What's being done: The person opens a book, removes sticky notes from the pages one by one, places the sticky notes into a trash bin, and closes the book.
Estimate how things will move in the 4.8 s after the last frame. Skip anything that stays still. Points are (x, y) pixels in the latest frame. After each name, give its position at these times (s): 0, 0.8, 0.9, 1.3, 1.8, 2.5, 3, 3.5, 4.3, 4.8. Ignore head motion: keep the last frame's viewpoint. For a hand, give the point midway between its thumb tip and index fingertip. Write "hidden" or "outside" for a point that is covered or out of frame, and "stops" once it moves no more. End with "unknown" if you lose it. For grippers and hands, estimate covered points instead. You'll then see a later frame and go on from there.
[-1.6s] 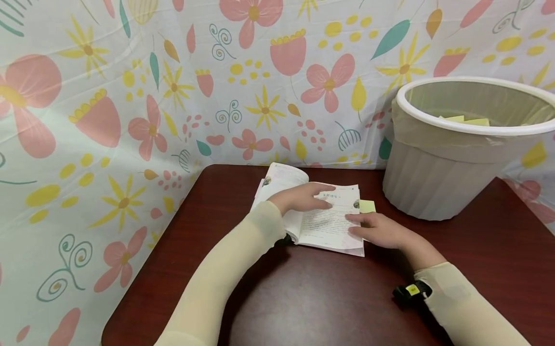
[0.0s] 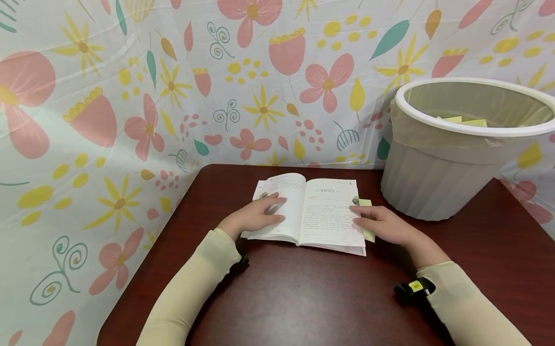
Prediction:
right hand: (360, 215) (351, 192) (347, 189) (338, 184) (332, 177) (309, 201) (300, 218) (295, 236) (314, 217) (336, 202)

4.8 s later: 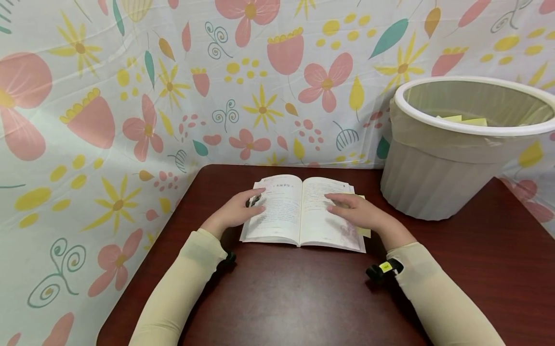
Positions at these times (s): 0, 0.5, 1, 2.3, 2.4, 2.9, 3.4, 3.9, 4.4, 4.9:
left hand: (274, 199) (289, 203) (316, 202) (347, 206) stops
right hand: (335, 202) (350, 198) (357, 197) (370, 191) (371, 190) (371, 195) stops

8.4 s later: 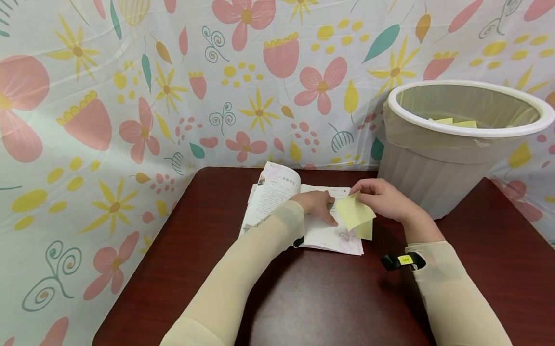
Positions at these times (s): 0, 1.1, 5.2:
yellow sticky note: (356, 212) (360, 182) hidden
right hand: (362, 196) (362, 163) unknown

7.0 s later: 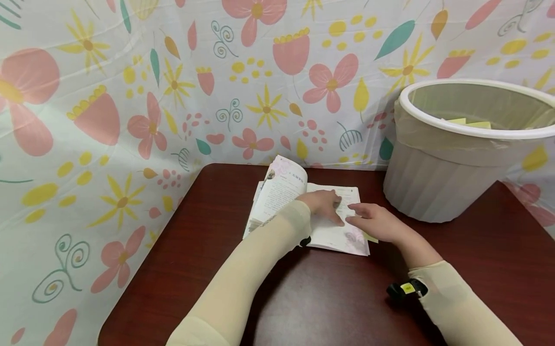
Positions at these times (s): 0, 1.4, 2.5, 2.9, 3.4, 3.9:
left hand: (352, 211) (353, 211) (347, 208) (331, 220) (321, 232) (325, 233)
right hand: (356, 212) (363, 203) (365, 204) (365, 203) (365, 203) (368, 200)

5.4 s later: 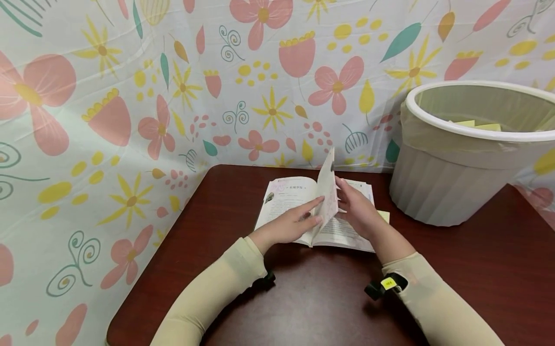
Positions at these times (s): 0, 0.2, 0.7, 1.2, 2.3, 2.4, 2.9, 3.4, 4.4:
left hand: (332, 206) (327, 198) (309, 182) (294, 178) (279, 188) (279, 187) (283, 190) (292, 192) (340, 198)
right hand: (344, 177) (334, 181) (311, 195) (304, 211) (304, 231) (304, 231) (311, 226) (327, 219) (363, 220)

